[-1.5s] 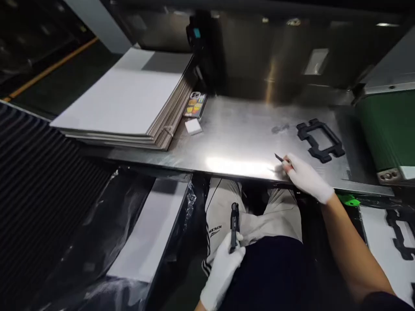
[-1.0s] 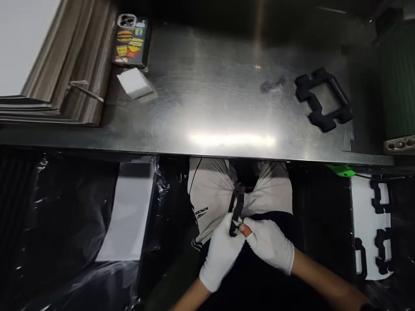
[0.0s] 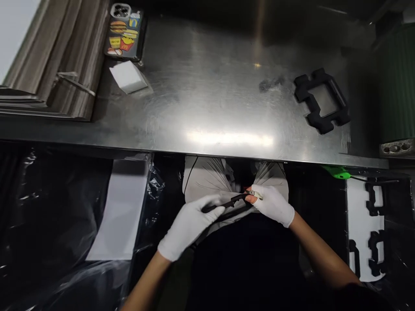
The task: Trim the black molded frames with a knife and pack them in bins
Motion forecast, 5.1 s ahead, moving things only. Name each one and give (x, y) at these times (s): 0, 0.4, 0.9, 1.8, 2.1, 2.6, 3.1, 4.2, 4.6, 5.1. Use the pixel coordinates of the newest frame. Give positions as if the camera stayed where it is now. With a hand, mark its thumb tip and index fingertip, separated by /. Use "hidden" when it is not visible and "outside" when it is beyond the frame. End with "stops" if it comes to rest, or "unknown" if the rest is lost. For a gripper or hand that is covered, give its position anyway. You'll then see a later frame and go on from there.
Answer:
black molded frame: (224, 206) (214, 210) (217, 214) (217, 216) (211, 211) (199, 117) (209, 112) (169, 152) (116, 195) (163, 210)
cream-handled utility knife: (255, 194) (240, 223) (240, 233) (242, 232) (254, 218) (278, 128) (227, 137) (264, 124) (251, 123) (262, 129)
left hand: (222, 209)/(221, 208) (225, 205)/(228, 208) (236, 231)/(231, 227) (235, 228)/(226, 236) (227, 222)/(223, 236) (202, 98)/(197, 137) (212, 98)/(211, 132) (116, 145)/(148, 184) unknown
right hand: (246, 196)/(246, 196) (231, 224)/(233, 218) (241, 233)/(243, 238) (241, 232)/(245, 240) (253, 222)/(253, 231) (274, 136)/(271, 139) (233, 145)/(231, 142) (226, 132)/(211, 144) (257, 124)/(254, 115) (181, 109)/(176, 96)

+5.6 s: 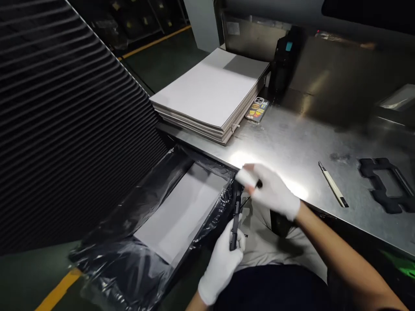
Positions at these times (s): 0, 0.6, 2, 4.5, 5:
black molded frame: (237, 218) (245, 221) (250, 209) (219, 186) (219, 186)
black molded frame: (387, 185) (387, 185) (387, 185) (385, 176) (311, 191)
small white sponge block: (246, 179) (249, 199) (242, 245) (240, 127) (240, 127)
left hand: (242, 254)/(244, 236) (247, 246)/(247, 242) (250, 244)/(250, 212) unknown
right hand: (246, 180)/(239, 166) (251, 218)/(240, 207) (249, 246)/(239, 232) (353, 185)/(360, 173) (322, 224)/(326, 198)

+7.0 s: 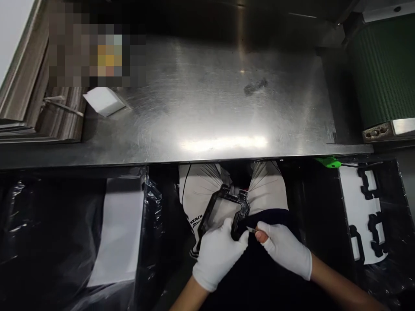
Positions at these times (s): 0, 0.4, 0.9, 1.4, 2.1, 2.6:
black molded frame: (220, 218) (223, 218) (223, 218) (205, 223) (208, 106) (210, 107)
cream-handled utility knife: (254, 232) (247, 234) (248, 235) (277, 208) (224, 136) (240, 113)
left hand: (240, 230)/(232, 231) (241, 232)/(233, 237) (243, 232)/(233, 241) (204, 217)/(212, 244) (201, 96)/(211, 118) (205, 97)/(215, 117)
right hand: (254, 230)/(263, 243) (249, 234)/(255, 244) (249, 234)/(254, 247) (277, 210)/(269, 214) (231, 135)/(230, 137) (248, 114)/(246, 119)

